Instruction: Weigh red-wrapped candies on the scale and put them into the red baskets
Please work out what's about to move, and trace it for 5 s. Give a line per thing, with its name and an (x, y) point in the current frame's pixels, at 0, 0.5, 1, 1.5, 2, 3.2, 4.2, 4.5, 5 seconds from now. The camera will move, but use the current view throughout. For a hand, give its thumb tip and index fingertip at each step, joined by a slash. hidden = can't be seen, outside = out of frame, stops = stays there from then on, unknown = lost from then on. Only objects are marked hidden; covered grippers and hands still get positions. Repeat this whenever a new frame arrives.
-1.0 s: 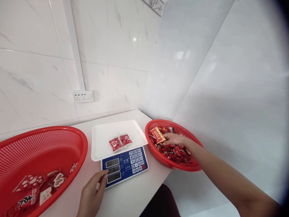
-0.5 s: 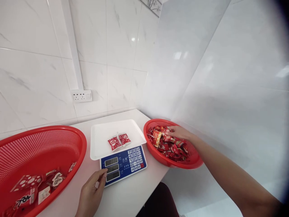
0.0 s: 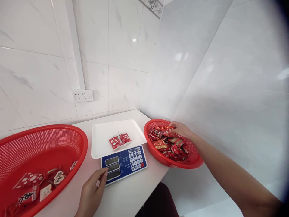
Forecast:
small orange-red candy: (171, 127) (166, 126) (119, 138) stops
red candy with black and white lettering: hidden hidden (124, 134) (118, 132) (119, 130) stops
dark red candy packet: hidden hidden hidden hidden hidden (153, 123) (108, 135) stops
right hand: (169, 130)/(169, 128) (164, 126)/(167, 127) (122, 137)/(119, 134) (120, 138)/(112, 134) (131, 130)/(127, 126) (153, 130)/(153, 134) (162, 138)/(159, 139) (158, 139)/(158, 137) (159, 132)/(160, 132)

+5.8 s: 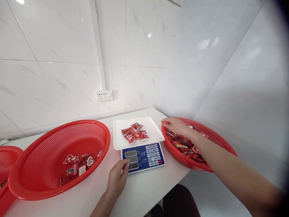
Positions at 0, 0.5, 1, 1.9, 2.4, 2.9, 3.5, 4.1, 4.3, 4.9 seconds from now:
red perforated plastic basket: (63, 158) (63, 158) (63, 158) (63, 158) (63, 158) (63, 158) (63, 158) (53, 184) (48, 196) outside
orange-red candy with yellow lettering: (164, 122) (133, 128) (134, 133) stops
left hand: (127, 164)/(129, 162) (125, 163)/(128, 160) (127, 164)/(129, 162) (146, 135)/(134, 125) (144, 137)/(134, 124) (146, 136)/(137, 124) (111, 169)/(105, 150) unknown
right hand: (164, 124)/(161, 124) (133, 123)/(131, 125) (161, 158)/(156, 158) (157, 190)/(153, 191) (157, 190)/(152, 191) (156, 190)/(153, 191) (156, 188)/(152, 189) stops

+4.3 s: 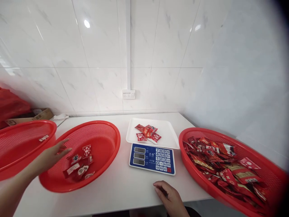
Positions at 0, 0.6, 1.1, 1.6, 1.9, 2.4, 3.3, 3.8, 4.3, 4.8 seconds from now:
red perforated plastic basket: (81, 155) (71, 167) (41, 152) stops
red perforated plastic basket: (23, 143) (23, 143) (43, 132) (56, 124) (75, 128) (99, 132) stops
left hand: (69, 145)/(68, 138) (77, 134)/(72, 127) unknown

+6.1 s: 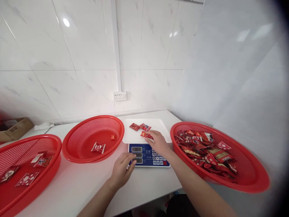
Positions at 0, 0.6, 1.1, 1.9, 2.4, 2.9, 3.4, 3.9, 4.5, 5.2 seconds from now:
red candy packet with white ends: (150, 137) (125, 140) (104, 143) stops
red candy with black and white lettering: (145, 127) hidden hidden (112, 134) (106, 130) stops
dark red candy packet: (135, 127) (135, 127) (134, 126) (108, 132) (91, 137) stops
orange-red candy with yellow lettering: (144, 134) (140, 125) (102, 134) stops
left hand: (133, 162)/(136, 158) (133, 164)/(137, 165) (132, 162)/(135, 163) (129, 158)/(131, 158) (134, 161)/(134, 160) (133, 159)/(132, 159) (132, 160)/(132, 160) stops
right hand: (146, 138)/(145, 134) (136, 125)/(138, 128) (130, 126)/(134, 122) (112, 119)/(115, 113) (185, 132)/(185, 131) unknown

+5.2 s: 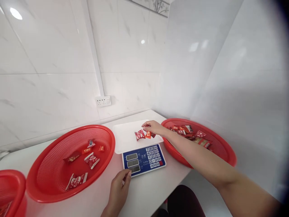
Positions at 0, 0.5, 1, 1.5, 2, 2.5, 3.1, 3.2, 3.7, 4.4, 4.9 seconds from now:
red and white candy packet: (153, 133) (144, 129) (137, 132) stops
red candy packet with white ends: hidden hidden hidden hidden hidden hidden hidden hidden (170, 125) (130, 135) (130, 135)
right hand: (144, 128)/(143, 128) (140, 125)/(138, 126) (139, 134)/(136, 131) (158, 125)/(156, 120) (172, 133)/(173, 123) unknown

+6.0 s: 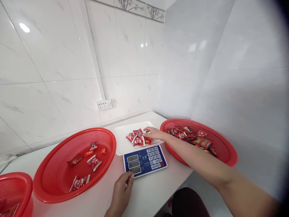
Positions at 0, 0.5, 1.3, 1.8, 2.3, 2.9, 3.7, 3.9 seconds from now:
small orange-red candy: hidden hidden hidden hidden hidden (147, 129) (142, 138) (142, 138)
left hand: (134, 176)/(135, 177) (133, 176)/(135, 176) (136, 176)/(135, 176) (136, 175)/(135, 175) (134, 175)/(134, 176) (133, 175)/(135, 175) (121, 172)/(125, 177) (120, 172)/(124, 177)
right hand: (142, 135)/(143, 131) (146, 133)/(146, 134) (176, 137)/(176, 135) unknown

